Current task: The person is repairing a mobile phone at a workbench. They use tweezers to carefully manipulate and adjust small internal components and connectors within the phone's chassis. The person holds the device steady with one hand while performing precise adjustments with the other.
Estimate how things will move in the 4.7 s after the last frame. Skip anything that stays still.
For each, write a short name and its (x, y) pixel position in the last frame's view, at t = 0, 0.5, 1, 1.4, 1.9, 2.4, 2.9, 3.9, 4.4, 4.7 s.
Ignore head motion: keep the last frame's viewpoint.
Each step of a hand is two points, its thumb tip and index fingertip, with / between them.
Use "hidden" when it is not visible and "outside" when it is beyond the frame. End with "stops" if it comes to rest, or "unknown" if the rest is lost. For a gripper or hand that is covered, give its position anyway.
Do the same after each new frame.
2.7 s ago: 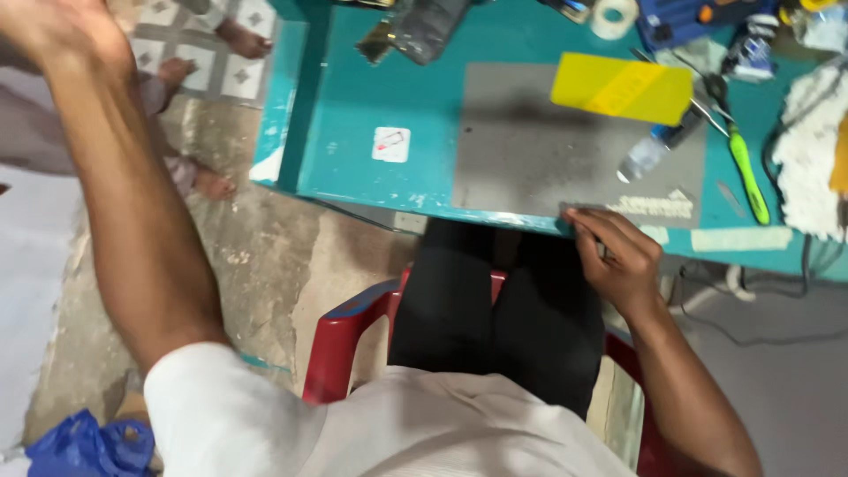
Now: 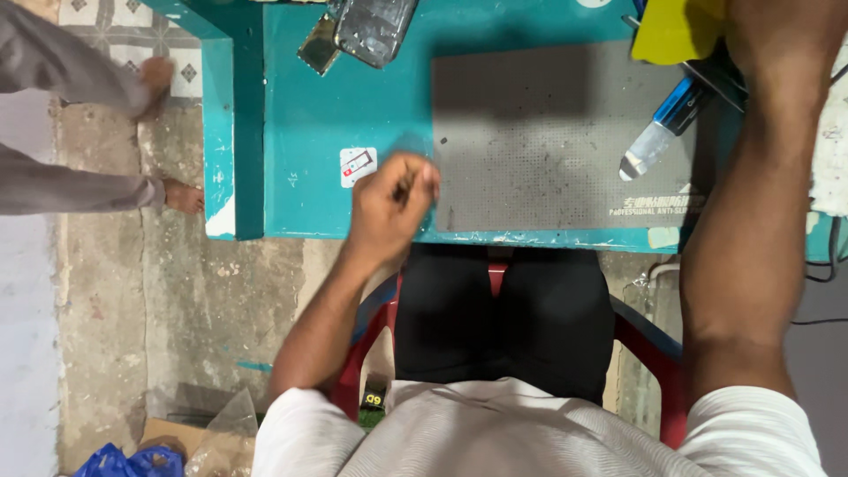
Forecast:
small black mobile phone: hidden hidden hidden (564, 32) (560, 19) (564, 12) (560, 24) (582, 25) stops
yellow plastic sheet: (678, 27) outside outside stops

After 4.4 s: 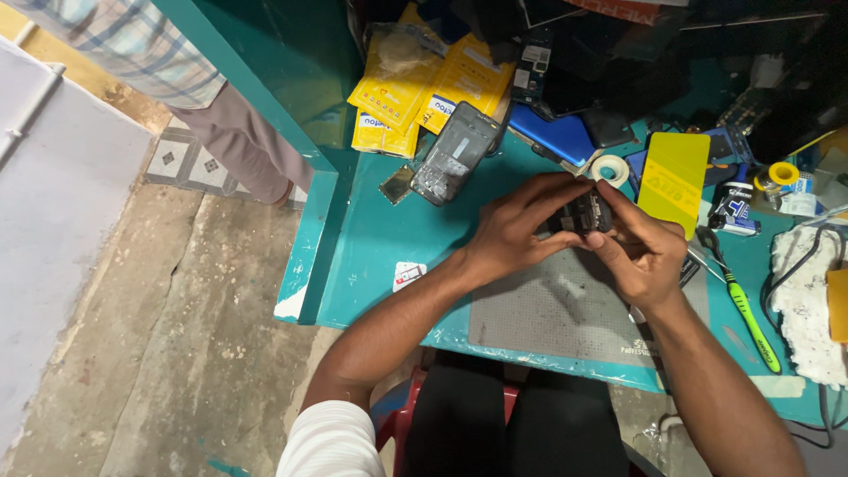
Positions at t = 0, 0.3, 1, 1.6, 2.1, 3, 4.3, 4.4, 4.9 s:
small black mobile phone: (587, 213) (587, 213) (585, 214) (584, 214) (581, 212) (570, 214) (585, 232) (585, 231) (571, 236)
left hand: (581, 246)/(584, 184) (581, 245)/(586, 183) (582, 244)/(584, 184) (580, 243)/(583, 184) (578, 244)/(582, 182) (547, 202)/(561, 197) (564, 214)/(564, 213) (562, 215)/(565, 213) (552, 203)/(568, 214)
right hand: (592, 233)/(606, 185) (593, 232)/(607, 184) (587, 233)/(604, 185) (585, 234)/(602, 185) (582, 231)/(601, 184) (575, 225)/(586, 187) (619, 193)/(592, 199) (617, 193)/(590, 204) (594, 206)/(581, 224)

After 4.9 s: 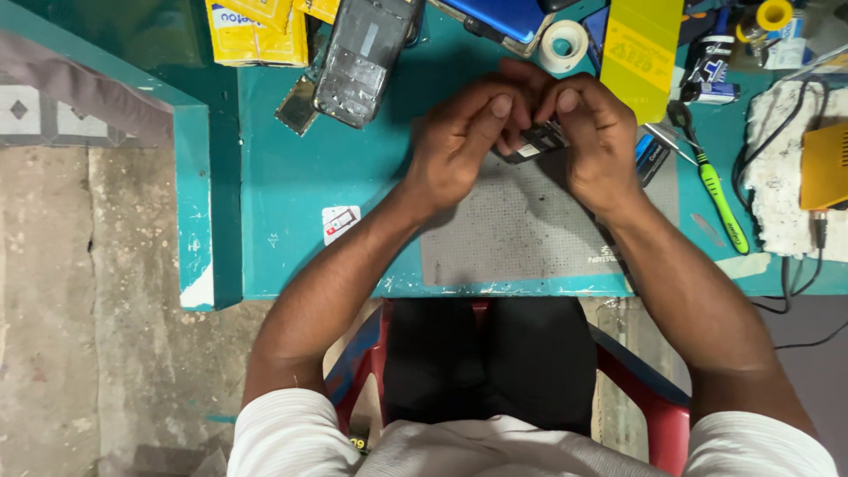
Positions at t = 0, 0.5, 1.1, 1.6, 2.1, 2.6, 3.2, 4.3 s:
small black mobile phone: (534, 140) (547, 141) (546, 147) (549, 149) (533, 147) (550, 148) (545, 156) (520, 172)
left hand: (503, 101)/(527, 112) (531, 119)/(539, 121) (529, 139)/(518, 138) (539, 130)/(532, 123) (521, 118)/(518, 100) (513, 122)/(525, 118) (490, 147)/(490, 159) (470, 130)/(479, 134)
right hand: (561, 93)/(546, 118) (571, 94)/(556, 112) (555, 96)/(543, 117) (559, 91)/(543, 109) (549, 106)/(538, 107) (525, 135)/(532, 112) (518, 155)/(538, 110) (494, 153)/(496, 118)

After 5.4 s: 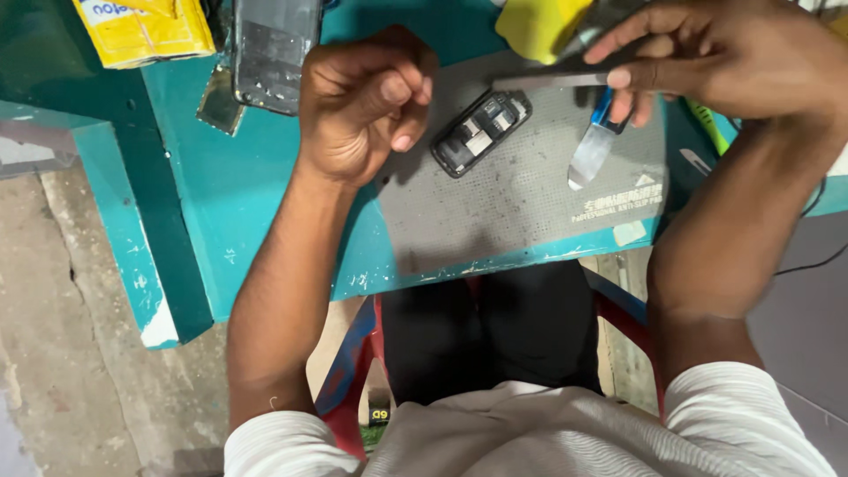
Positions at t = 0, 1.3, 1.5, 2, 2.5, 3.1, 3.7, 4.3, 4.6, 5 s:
metal tweezers: (596, 80) (568, 9) (564, 15) (558, 20) (540, 26) (559, 21) (565, 37) (533, 93) (526, 106) (553, 96)
left hand: (398, 83)/(414, 84) (471, 78)/(482, 62) (470, 75)/(483, 58) (469, 74)/(484, 60) (476, 76)/(485, 63) (458, 73)/(470, 63) (459, 63)/(467, 61) (454, 66)/(460, 63) (477, 92)/(481, 84) (454, 103)/(460, 84)
right hand: (631, 68)/(610, 57) (517, 2)/outside (515, 3)/outside outside (510, 2)/outside (498, 7)/outside (492, 22)/(500, 26) (497, 66)/(493, 65) (501, 94)/(495, 94) (512, 76)/(484, 97)

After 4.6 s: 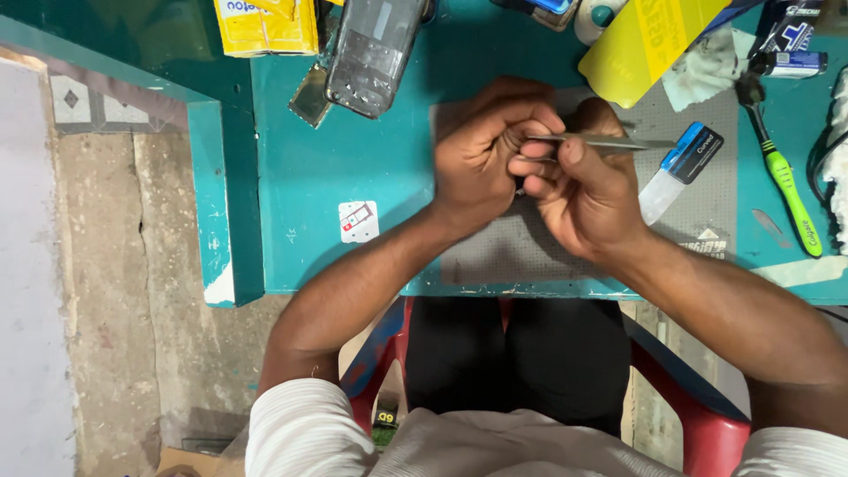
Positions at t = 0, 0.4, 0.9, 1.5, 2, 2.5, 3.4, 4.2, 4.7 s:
metal tweezers: (603, 142) (633, 139) (645, 139) (688, 158) (643, 250) (637, 249) (640, 248) (648, 241) (643, 235)
left hand: (549, 123)/(554, 116) (528, 130)/(537, 114) (539, 137)/(543, 120) (518, 126)/(536, 130) (527, 166)/(524, 171) (536, 177)/(532, 184) (541, 163)/(543, 180) (553, 164)/(560, 170) (564, 168)/(568, 177)
right hand: (570, 128)/(564, 127) (588, 114)/(558, 129) (580, 118)/(581, 123) (625, 150)/(656, 101) (567, 263)/(595, 217) (563, 263)/(578, 221) (571, 241)/(595, 219) (580, 223)/(613, 209) (595, 229)/(623, 199)

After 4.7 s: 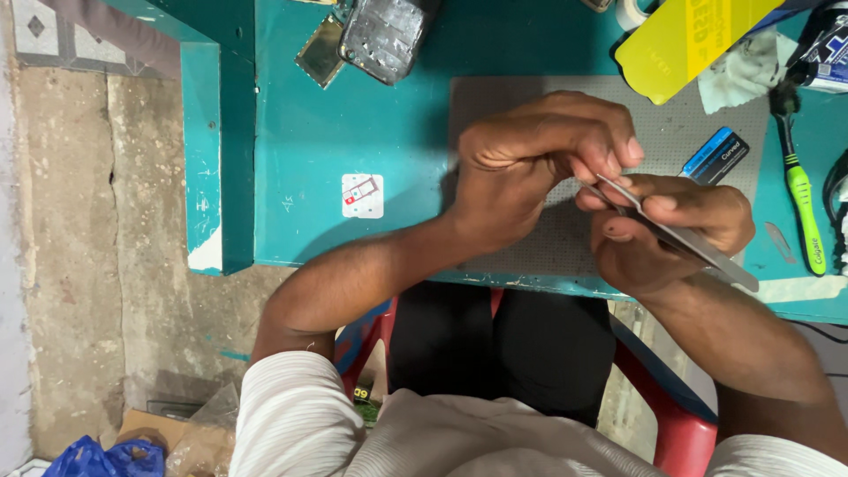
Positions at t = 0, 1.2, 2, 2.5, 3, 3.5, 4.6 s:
metal tweezers: (674, 232) (686, 207) (659, 146) (678, 131) (713, 184) (707, 190) (688, 159)
left hand: (597, 153)/(604, 163) (586, 137)/(601, 147) (579, 107)/(608, 105) (583, 110)/(592, 87) (579, 123)/(590, 129) (572, 128)/(586, 141) (577, 129)/(589, 135)
right hand: (623, 221)/(657, 192) (648, 200)/(670, 159) (644, 133)/(638, 122) (694, 108)/(657, 102) (683, 188)/(686, 126) (663, 199)/(681, 137) (663, 155)/(655, 120)

